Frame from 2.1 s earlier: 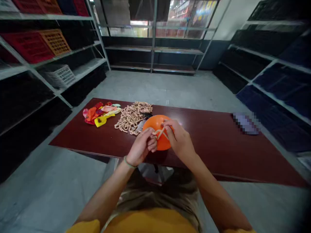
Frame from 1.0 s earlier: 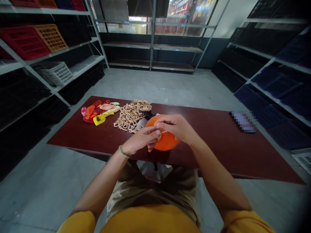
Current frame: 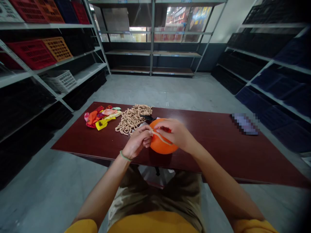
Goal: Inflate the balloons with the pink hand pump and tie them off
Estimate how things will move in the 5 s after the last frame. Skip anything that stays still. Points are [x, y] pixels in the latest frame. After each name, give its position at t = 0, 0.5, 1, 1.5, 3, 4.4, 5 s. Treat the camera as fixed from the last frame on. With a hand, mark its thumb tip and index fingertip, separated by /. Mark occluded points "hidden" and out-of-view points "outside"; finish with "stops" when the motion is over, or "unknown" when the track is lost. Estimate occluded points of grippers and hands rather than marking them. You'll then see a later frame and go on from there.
orange balloon: [163, 136] [159, 133] [156, 129] [156, 130] [158, 128] [159, 111] [171, 93]
short beige cord: [160, 137] [152, 138] [151, 135] [152, 137] [154, 129] [146, 129] [160, 107]
left hand: [154, 131]/[151, 133] [153, 131]/[150, 133] [151, 130]/[147, 130] [154, 132]/[151, 132] [154, 127]/[152, 129] [141, 121]/[143, 125] [129, 116]/[130, 112]
right hand: [158, 129]/[156, 130] [154, 132]/[156, 133] [153, 132]/[154, 133] [155, 130]/[155, 133] [157, 126]/[158, 129] [168, 121]/[178, 108] [173, 95]/[186, 92]

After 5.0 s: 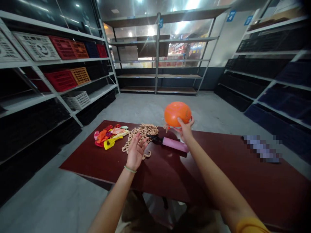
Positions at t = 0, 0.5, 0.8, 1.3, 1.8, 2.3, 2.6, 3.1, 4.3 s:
orange balloon: [177, 115] [172, 120] hidden hidden hidden hidden [180, 128] stops
yellow balloon: [110, 143] [110, 143] [111, 141] [110, 143] [132, 140] [153, 136] [145, 132] [133, 131] [130, 134]
pink hand pump: [171, 144] [171, 144] [171, 144] [171, 144] [171, 144] [171, 143] [171, 143] [165, 147] [165, 160]
left hand: [138, 138]/[138, 133] [118, 143]/[118, 141] [107, 146]/[107, 143] [105, 147]/[107, 146] [128, 143]/[137, 146] [154, 134]/[156, 133] [148, 133]/[147, 130] [137, 131]/[136, 129] [131, 133]/[135, 135]
right hand: [179, 118]/[192, 115] [171, 119]/[177, 114] [136, 133]/[135, 129] [117, 139]/[115, 140] [133, 138]/[130, 138] [166, 147]/[162, 143] [173, 147]/[171, 137] [169, 152]/[167, 140] [173, 169]/[168, 154]

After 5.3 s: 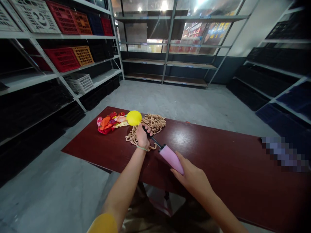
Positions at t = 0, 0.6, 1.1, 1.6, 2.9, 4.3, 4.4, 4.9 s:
pink hand pump: [169, 157] [161, 152] [161, 149] [179, 165] [168, 152] [166, 150] [163, 147] [173, 157]
right hand: [175, 168]/[176, 153] [166, 163]/[168, 148] [166, 161]/[168, 147] [186, 177]/[185, 158] [174, 163]/[175, 147] [171, 159]/[173, 144] [166, 157]/[169, 142] [178, 167]/[180, 152]

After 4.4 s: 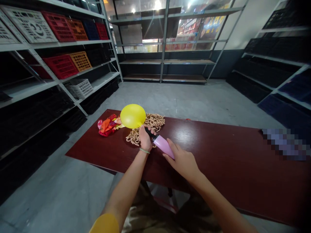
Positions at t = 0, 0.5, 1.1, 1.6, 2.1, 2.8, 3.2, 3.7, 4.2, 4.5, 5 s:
pink hand pump: [163, 145] [173, 154] [176, 155] [162, 145] [172, 154] [170, 153] [162, 147] [163, 147] [178, 157] [193, 146] [187, 144]
left hand: [144, 124]/[146, 126] [140, 122]/[141, 125] [141, 123]/[143, 126] [144, 124]/[146, 127] [143, 124]/[146, 127] [139, 123]/[142, 126] [142, 124]/[144, 127] [142, 124]/[144, 127] [140, 124]/[143, 128] [144, 124]/[147, 126] [149, 129]/[151, 131]
right hand: [166, 154]/[168, 140] [179, 164]/[180, 149] [181, 165]/[181, 149] [166, 154]/[168, 141] [178, 163]/[178, 148] [177, 163]/[177, 149] [167, 157]/[168, 143] [169, 156]/[170, 143] [183, 164]/[183, 149] [200, 153]/[198, 141] [190, 150]/[188, 137]

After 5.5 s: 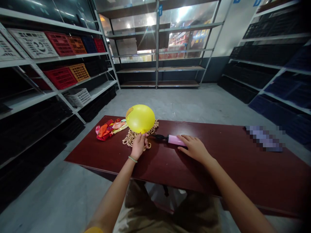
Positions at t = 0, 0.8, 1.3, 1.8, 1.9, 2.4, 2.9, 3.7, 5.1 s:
yellow balloon: [140, 119] [126, 120] [150, 121] [177, 149] [177, 154] [175, 179] [172, 183] [133, 171] [163, 153]
pink hand pump: [174, 140] [158, 133] stops
left hand: [146, 133]/[148, 136] [135, 133]/[138, 135] [146, 140]/[147, 145] [148, 146]/[148, 153] [148, 145]/[148, 152] [151, 147]/[149, 154] [151, 146]/[152, 145] [126, 142]/[127, 141] [146, 134]/[147, 135]
right hand: [180, 147]/[178, 135] [163, 139]/[161, 129] [156, 142]/[151, 128] [157, 153]/[153, 143] [158, 153]/[155, 145] [154, 152]/[160, 158] [154, 152]/[154, 157] [147, 125]/[145, 126] [153, 126]/[153, 127]

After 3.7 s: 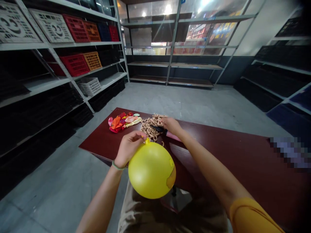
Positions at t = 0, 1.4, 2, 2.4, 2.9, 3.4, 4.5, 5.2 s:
yellow balloon: [152, 170] [185, 156] [187, 154] [185, 146] [191, 137] [188, 134] [189, 140] [189, 158]
short beige cord: hidden [173, 130] [179, 131] [178, 133] [184, 135] [187, 136] [199, 142] [189, 147]
left hand: [145, 139]/[145, 137] [168, 134]/[168, 134] [173, 134]/[173, 133] [176, 129]/[174, 126] [186, 134]/[184, 131] [189, 129]/[185, 125] [197, 145]/[191, 144] [191, 147]/[191, 146]
right hand: [163, 123]/[160, 123] [178, 126]/[177, 127] [188, 131]/[183, 132] [181, 144]/[182, 141] [179, 142]/[190, 135] [180, 145]/[191, 133] [205, 145]/[207, 148] [197, 145]/[190, 147]

